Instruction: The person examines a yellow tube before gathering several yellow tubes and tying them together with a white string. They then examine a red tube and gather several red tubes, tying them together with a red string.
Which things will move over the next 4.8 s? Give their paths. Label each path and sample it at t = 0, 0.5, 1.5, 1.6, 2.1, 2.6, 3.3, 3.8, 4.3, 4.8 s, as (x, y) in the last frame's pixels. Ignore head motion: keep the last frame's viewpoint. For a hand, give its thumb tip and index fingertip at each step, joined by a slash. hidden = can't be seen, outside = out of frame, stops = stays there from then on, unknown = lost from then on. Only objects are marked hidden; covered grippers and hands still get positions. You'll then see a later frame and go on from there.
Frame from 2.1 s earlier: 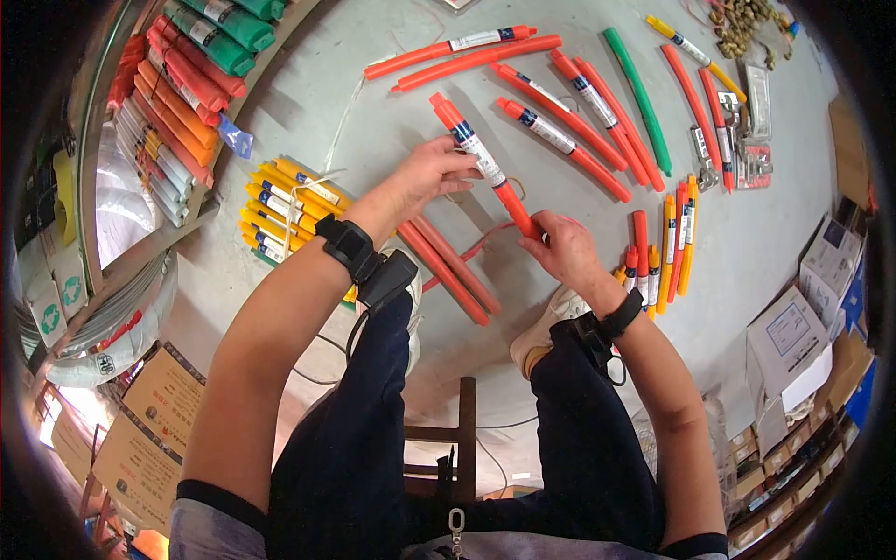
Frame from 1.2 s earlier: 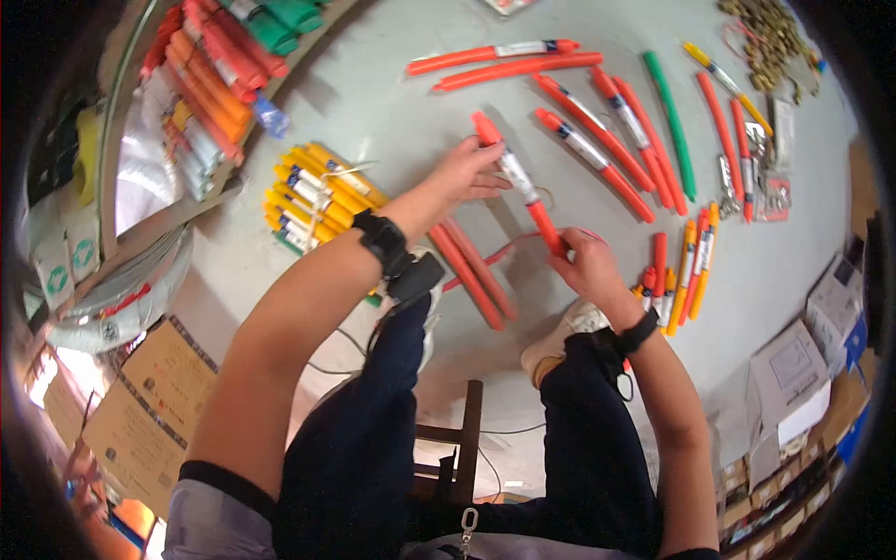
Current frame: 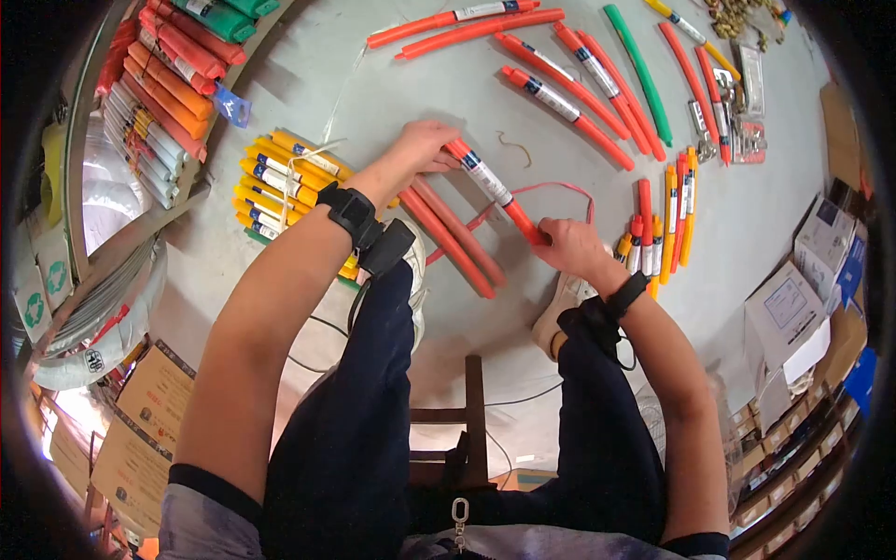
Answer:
red tube with white and blue label: (494, 190) (482, 207) (478, 213) (477, 213) (481, 212) (485, 223) stops
red tube with white and blue label: (571, 113) (571, 113) (571, 113) (571, 113) (571, 113) (571, 113) (545, 142) (522, 170) (527, 176) (534, 178)
left hand: (461, 130)/(462, 138) (454, 149)/(448, 150) (452, 156)/(434, 159) (452, 156)/(432, 162) (455, 156)/(430, 174) (452, 134)/(439, 126) (503, 102)/(500, 107) (494, 94)/(495, 105) (489, 91)/(499, 107) (493, 91)/(507, 109)
right hand: (541, 247)/(547, 236) (522, 259)/(526, 252) (518, 265)/(521, 255) (520, 264)/(521, 255) (525, 262)/(531, 260) (582, 196)/(590, 184) (569, 206)/(566, 208) (551, 233)/(546, 239) (551, 236)/(550, 236) (551, 237)/(553, 234)

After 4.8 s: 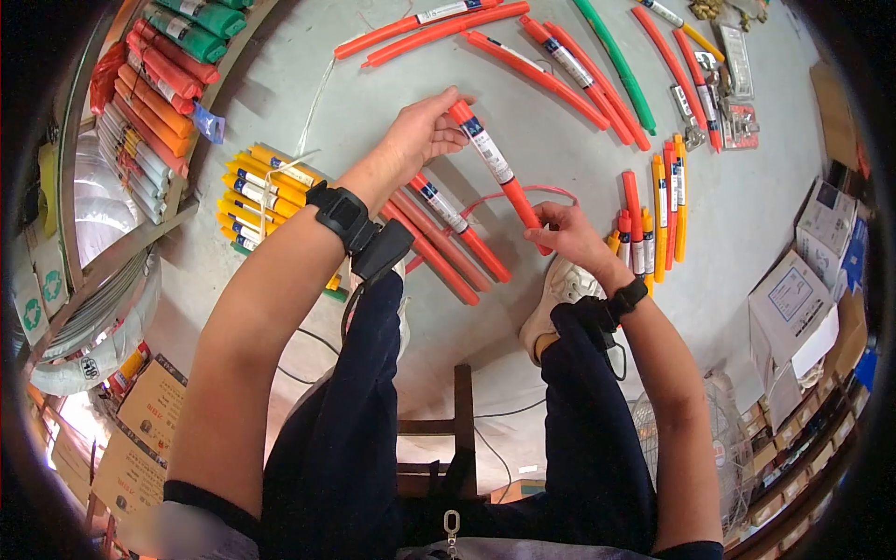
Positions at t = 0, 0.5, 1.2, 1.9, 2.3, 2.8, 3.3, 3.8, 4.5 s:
red tube with white and blue label: (504, 175) (673, 207) (670, 213) (665, 221) stops
red tube with white and blue label: (542, 76) (542, 76) (542, 76) (520, 91) (486, 155) (506, 157) (513, 165) (508, 168) (688, 221)
left hand: (453, 89)/(471, 106) (492, 134)/(497, 134) (467, 127)/(472, 128) (463, 121)/(467, 118) (436, 95)/(457, 110) (442, 91)/(472, 111) (454, 93)/(482, 110) (446, 99)/(475, 116) (421, 132)/(423, 129)
right hand: (529, 236)/(531, 233) (657, 261)/(666, 259) (639, 178)/(647, 154) (559, 148)/(566, 138) (531, 215)/(540, 196) (550, 223)/(559, 211) (557, 228)/(568, 212) (553, 225)/(562, 207) (664, 270)/(671, 266)

